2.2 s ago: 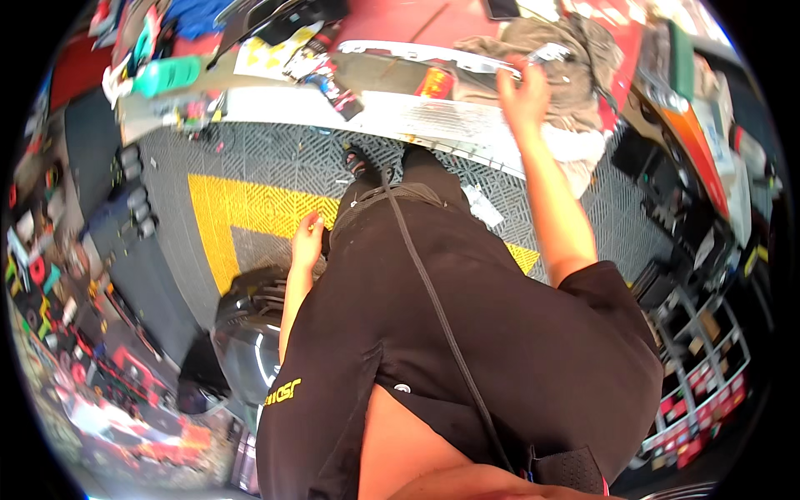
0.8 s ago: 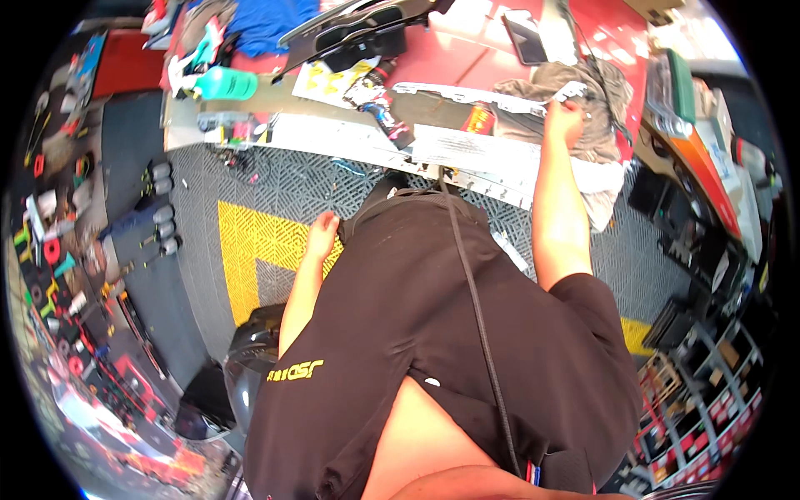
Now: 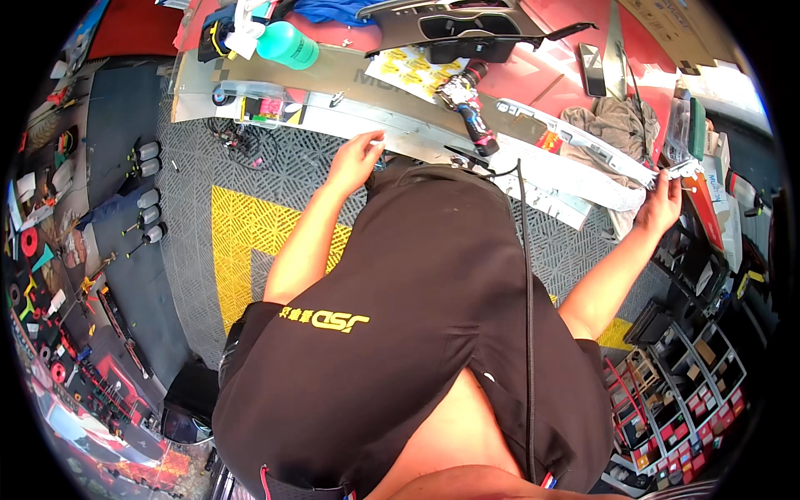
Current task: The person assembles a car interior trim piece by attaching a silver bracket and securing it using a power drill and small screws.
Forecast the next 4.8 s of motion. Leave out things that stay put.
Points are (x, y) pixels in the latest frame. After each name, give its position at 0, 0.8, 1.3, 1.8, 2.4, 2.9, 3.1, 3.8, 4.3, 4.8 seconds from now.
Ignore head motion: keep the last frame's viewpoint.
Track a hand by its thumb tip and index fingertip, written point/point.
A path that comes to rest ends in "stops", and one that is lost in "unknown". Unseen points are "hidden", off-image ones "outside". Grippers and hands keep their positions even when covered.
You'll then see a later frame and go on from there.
long silver trim bracket: (598, 147) (490, 60) (491, 47) (490, 43) (484, 43) (499, 42) (506, 38) (464, 7) (407, 20) (430, 55)
dark console trim panel with cup holders: (465, 27) (465, 27) (465, 27) (465, 27) (465, 27) (462, 13) (473, 8) (460, 25) (410, 51) (426, 77)
left hand: (383, 145)/(379, 133) (379, 73)/(367, 62) (381, 61)/(365, 53) (377, 58)/(366, 52) (384, 64)/(376, 43) (498, 51)/(507, 25) (499, 52)/(501, 25) (472, 32)/(472, 6) (421, 55)/(411, 32) (430, 80)/(423, 52)
right hand: (664, 172)/(668, 167) (574, 64)/(578, 60) (567, 48)/(573, 48) (562, 38)/(566, 40) (551, 37)/(561, 41) (550, 31)/(557, 33) (547, 28)/(556, 30) (567, 48)/(570, 44) (515, 54)/(516, 48) outside

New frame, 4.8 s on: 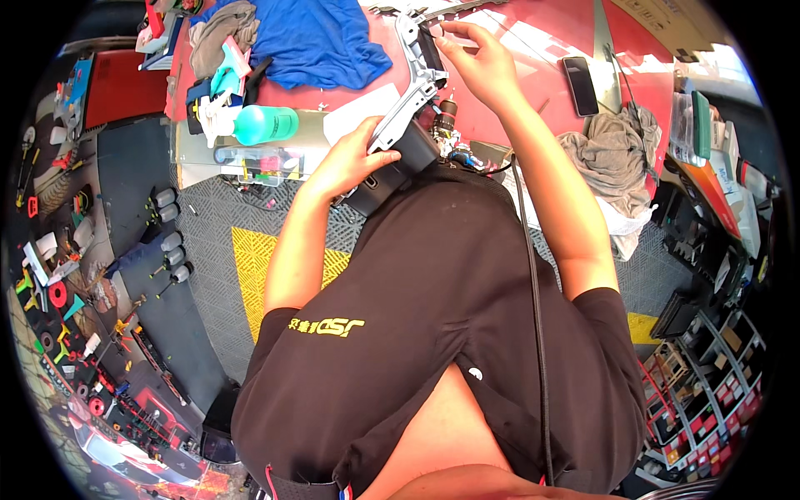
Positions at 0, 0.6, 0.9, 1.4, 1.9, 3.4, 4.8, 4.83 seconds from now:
long silver trim bracket: (402, 110) (403, 117) (404, 116) (404, 120) (404, 121) (398, 122) stops
left hand: (398, 156)/(388, 122) (402, 159)/(392, 115) (406, 132)/(395, 91) (411, 30)/(411, 15) (414, 23)/(420, 19) (411, 25)/(421, 25) (402, 32)/(413, 34) (397, 45)/(404, 42)
right hand: (440, 41)/(447, 25) (421, 36)/(431, 23) (423, 38)/(436, 29) (419, 37)/(434, 30) (422, 38)/(442, 28) (428, 63)/(433, 56) (424, 82)/(424, 77) (424, 82)/(424, 77)

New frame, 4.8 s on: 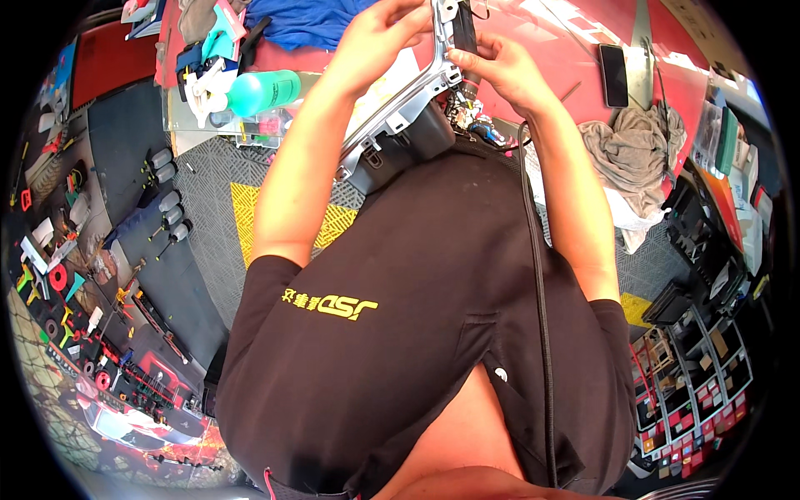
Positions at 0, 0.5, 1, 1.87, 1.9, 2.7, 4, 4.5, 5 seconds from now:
long silver trim bracket: (410, 102) (415, 95) (418, 91) (433, 73) (433, 73) (440, 106) (434, 114) stops
dark console trim panel with cup holders: (410, 127) (409, 131) (412, 126) (418, 108) (419, 107) (409, 115) (404, 99) stops
sticker-covered cordless drill: (469, 115) (469, 115) (469, 115) (475, 109) (475, 108) (539, 139) (569, 183) (573, 186) (573, 190)
left hand: (422, 14)/(430, 9) (408, 108)/(406, 94) (412, 106)/(416, 87) (423, 87)/(430, 68) (424, 88)/(431, 68) (422, 85)/(432, 66) (336, 59)/(328, 56) (296, 26)/(309, 24) (341, 43)/(329, 52)
right hand: (450, 58)/(449, 49) (451, 54)/(447, 45) (470, 44)/(465, 31) (489, 136)/(495, 106) (490, 137)/(495, 106) (546, 161)/(568, 144) (559, 193)/(568, 191) stops

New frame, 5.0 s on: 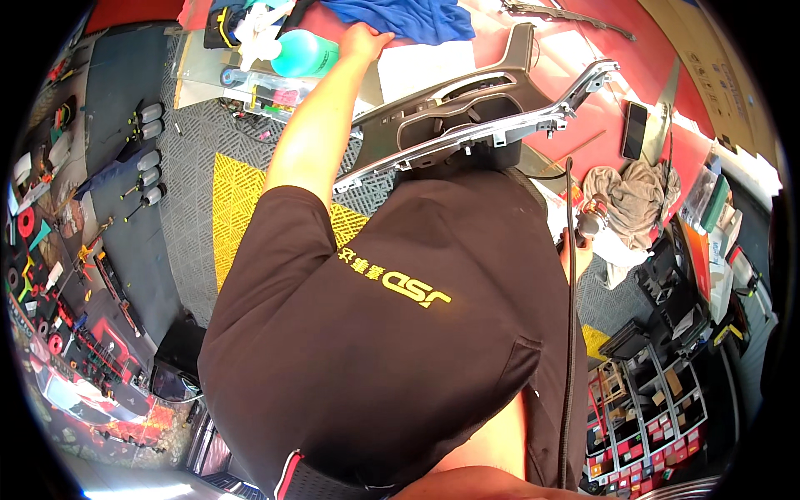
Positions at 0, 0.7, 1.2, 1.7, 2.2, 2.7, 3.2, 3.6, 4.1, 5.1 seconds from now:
long silver trim bracket: (485, 130) (485, 130) (485, 130) (485, 130) (485, 130) (485, 130) (485, 130) (519, 112) (511, 116) (580, 87)
dark console trim panel with cup holders: (456, 115) (456, 115) (456, 115) (456, 115) (456, 115) (456, 115) (456, 115) (489, 121) (488, 128) (516, 101)
sticker-covered cordless drill: (588, 225) (637, 252) (631, 280) (607, 253) (590, 251) (575, 215) (574, 206) (577, 203) (576, 204) (601, 237)
small screws: (385, 14) (393, 17) (577, 104) (590, 142) (570, 145) (545, 130) hidden hidden hidden (468, 69)
left hand: (391, 32)/(374, 38) (394, 7)/(399, 12) (572, 94)/(587, 103) (584, 128)/(597, 143) (567, 133)/(574, 151) (538, 140)/(545, 144) (529, 142)/(539, 145) (527, 123)/(506, 112) (520, 136)/(501, 125) (485, 62)/(502, 62)
right hand: (566, 229)/(573, 228) (606, 248)/(625, 231) (593, 272)/(617, 246) (574, 261)/(590, 241) (564, 270)/(588, 247) (572, 240)/(577, 229) (576, 235)/(577, 229) (578, 233)/(577, 225) (565, 232)/(573, 220) (574, 255)/(596, 238)

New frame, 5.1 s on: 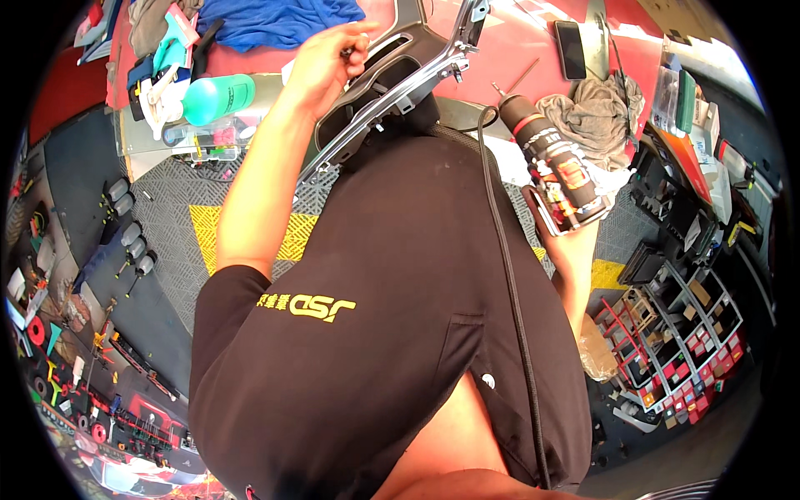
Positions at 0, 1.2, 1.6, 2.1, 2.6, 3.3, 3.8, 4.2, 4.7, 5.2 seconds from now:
dark console trim panel with cup holders: (388, 80) (388, 80) (388, 80) (388, 80) (405, 66) (405, 75) (392, 75) (400, 71) (402, 74) (409, 83)
sticker-covered cordless drill: (554, 166) (562, 181) (545, 185) (561, 167) (583, 159) (584, 125) (576, 105) (562, 90) (568, 81) (594, 115)
small screws: (350, 51) (468, 64) (469, 62) (477, 41) (501, 37) (488, 21) hidden hidden hidden hidden
left hand: (362, 38)/(383, 30) (457, 41)/(487, 55) (458, 42)/(485, 55) (464, 35)/(492, 60) (479, 23)/(436, 17) (470, 26)/(463, 23) (451, 31)/(441, 26) (466, 33)/(458, 27) (472, 37)/(455, 29) (478, 32)/(447, 23)
right hand: (525, 195)/(544, 169) (506, 206)/(527, 173) (511, 192)/(532, 150) (509, 188)/(526, 163) (515, 184)/(538, 158) (522, 151)/(539, 132) (522, 139)/(534, 123) (538, 146)/(547, 121) (552, 138)/(558, 114) (545, 147)/(563, 131)

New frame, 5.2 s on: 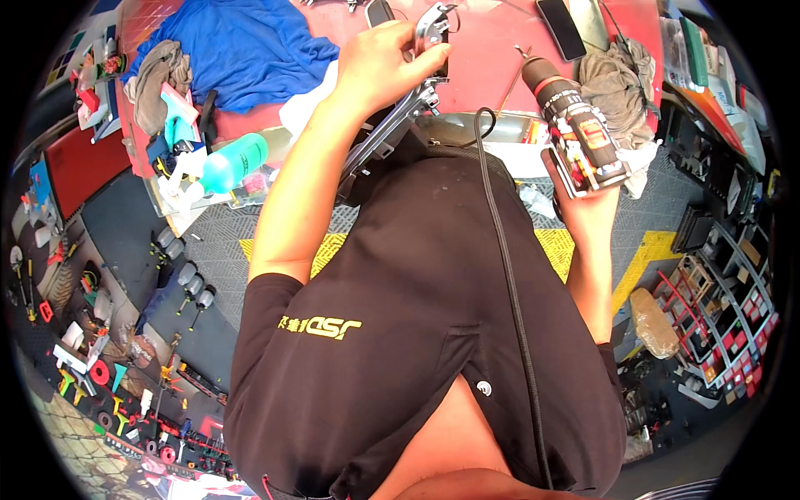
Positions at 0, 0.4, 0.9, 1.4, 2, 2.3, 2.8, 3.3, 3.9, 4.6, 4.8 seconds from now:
long silver trim bracket: (400, 117) (371, 105) (373, 93) (363, 83) (365, 80) (378, 86) (384, 78) (386, 75) (387, 87) (379, 110) (396, 110)
dark console trim panel with cup holders: (390, 127) (368, 125) (368, 119) (358, 116) (359, 114) (370, 122) (375, 116) (373, 116) (380, 116) (370, 117) (381, 114)
sticker-covered cordless drill: (575, 127) (525, 107) (504, 103) (498, 106) stops
left hand: (445, 52)/(415, 49) (398, 32)/(394, 38) (398, 26)/(396, 35) (374, 19)/(380, 28) (376, 16)/(383, 25) (396, 29)/(398, 40) (398, 29)/(397, 39) (395, 30)/(396, 41) (413, 21)/(399, 29) (282, 114)/(288, 91) (291, 169)/(302, 148)
right hand: (545, 158)/(562, 136) (535, 128)/(539, 95) (521, 129)/(519, 92) (516, 133)/(513, 91) (530, 88)/(525, 67) (430, 30)/(436, 12) (434, 12)/outside (432, 12)/outside outside outside outside

